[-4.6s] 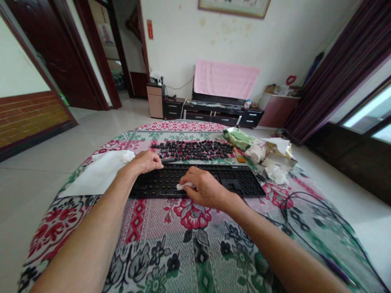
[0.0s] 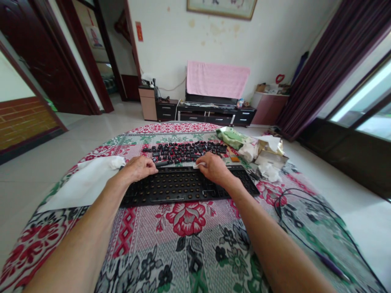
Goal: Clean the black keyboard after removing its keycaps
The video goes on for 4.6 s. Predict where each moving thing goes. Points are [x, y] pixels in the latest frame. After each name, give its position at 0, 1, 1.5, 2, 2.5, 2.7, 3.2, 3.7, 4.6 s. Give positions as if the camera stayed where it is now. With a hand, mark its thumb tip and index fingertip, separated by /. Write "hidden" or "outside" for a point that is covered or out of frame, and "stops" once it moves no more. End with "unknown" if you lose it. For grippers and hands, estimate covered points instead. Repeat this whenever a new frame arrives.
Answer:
small folded white wipe: [198, 166] [208, 164] [209, 162] [191, 171] [157, 170] [160, 171] [144, 170] [141, 170] hidden
left hand: [157, 171]/[153, 173] [157, 170]/[152, 172] [147, 166]/[146, 167] [139, 169]/[138, 171] [135, 171]/[136, 171] [135, 171]/[136, 171] [133, 170]/[136, 171] [133, 170]/[137, 170] [129, 171]/[136, 170]
right hand: [202, 165]/[196, 165] [213, 165]/[207, 162] [214, 163]/[210, 162] [197, 171]/[191, 171] [164, 169]/[159, 169] [165, 170]/[162, 170] [148, 170]/[146, 171] [146, 171]/[143, 170] [139, 179]/[135, 179]

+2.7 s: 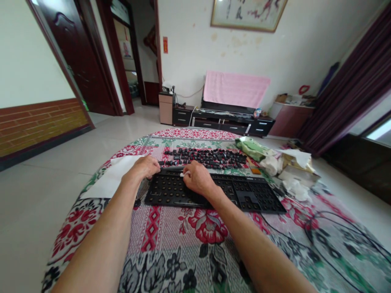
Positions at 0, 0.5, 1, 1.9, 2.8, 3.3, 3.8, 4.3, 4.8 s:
small folded white wipe: [183, 174] [168, 171] [165, 171] hidden hidden hidden hidden [156, 201] [163, 199]
right hand: [187, 174]/[184, 174] [172, 172]/[169, 173] [170, 173]/[167, 172] [164, 179]/[159, 179] [161, 183]/[155, 184] [157, 184]/[153, 186] [154, 193]/[152, 198] [163, 201]/[158, 204] [170, 199]/[161, 202]

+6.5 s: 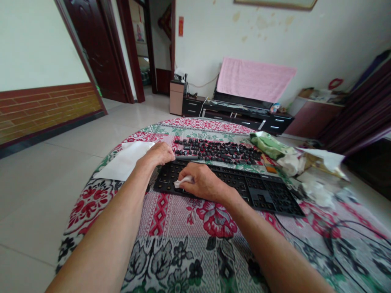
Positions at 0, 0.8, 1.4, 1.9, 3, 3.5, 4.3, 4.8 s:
small folded white wipe: [181, 182] [190, 177] [221, 182] [233, 190] [253, 179] [305, 176] [304, 183] [325, 188]
left hand: [174, 161]/[173, 160] [174, 160]/[173, 160] [172, 159]/[170, 160] [173, 158]/[170, 160] [184, 164]/[182, 164] stops
right hand: [184, 184]/[180, 182] [195, 177]/[188, 178] [215, 183]/[208, 182] [219, 188]/[211, 184] [234, 177]/[228, 174] [300, 176]/[293, 174] [303, 181]/[297, 183] [280, 177]/[275, 178]

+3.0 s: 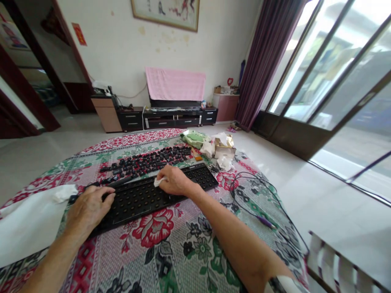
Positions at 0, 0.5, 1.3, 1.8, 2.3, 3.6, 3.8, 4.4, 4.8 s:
small folded white wipe: [158, 181] [208, 158] [212, 161] [217, 162] stops
crumpled white tissue: [225, 163] [225, 163] [225, 163] [225, 163] [225, 163] [229, 159] [232, 158] [203, 163] [181, 177]
right hand: [162, 181]/[158, 180] [212, 156]/[210, 156] [215, 159]/[215, 161] [200, 163]/[200, 164] [211, 158]/[208, 157] [234, 164]/[233, 155] [238, 163]/[236, 155] [208, 162]/[203, 161] [187, 178]/[182, 179]

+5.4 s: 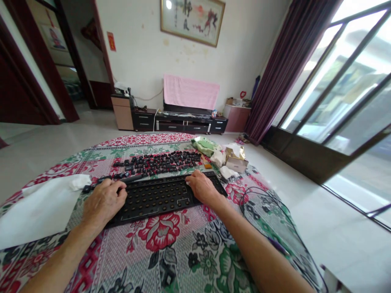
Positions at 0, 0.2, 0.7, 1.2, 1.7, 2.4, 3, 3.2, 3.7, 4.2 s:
crumpled white tissue: [188, 178] [187, 183] [169, 179] [97, 190] [129, 185] [162, 179] [145, 180] [159, 178] [185, 175] [179, 177]
left hand: [123, 189]/[123, 188] [117, 186]/[119, 186] [101, 188]/[106, 185] [94, 192]/[101, 188] [95, 192]/[100, 188] [104, 187]/[109, 182] [122, 184]/[126, 186] stops
right hand: [190, 182]/[185, 181] [192, 183]/[186, 186] [175, 179]/[168, 179] [106, 188]/[100, 190] [136, 183]/[131, 186] [167, 178]/[163, 181] [150, 179]/[146, 182] [162, 177]/[159, 180] [190, 174]/[185, 174] [184, 176]/[179, 176]

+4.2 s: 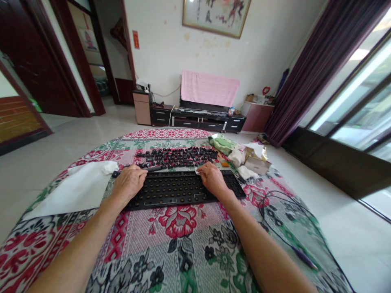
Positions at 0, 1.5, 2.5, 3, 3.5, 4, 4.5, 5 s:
crumpled white tissue: [198, 172] [208, 179] [175, 169] [173, 171] [157, 168] [158, 174] [145, 174] [153, 168]
left hand: [145, 173]/[146, 175] [147, 175]/[146, 173] [142, 173]/[143, 172] [165, 175]/[168, 170] [153, 168]/[154, 171] [153, 172]/[155, 177] [140, 173]/[147, 171] [151, 170]/[155, 170]
right hand: [202, 172]/[197, 172] [212, 178]/[207, 178] [178, 170]/[174, 170] [177, 171]/[174, 170] [182, 172]/[177, 167] [178, 176]/[173, 173] stops

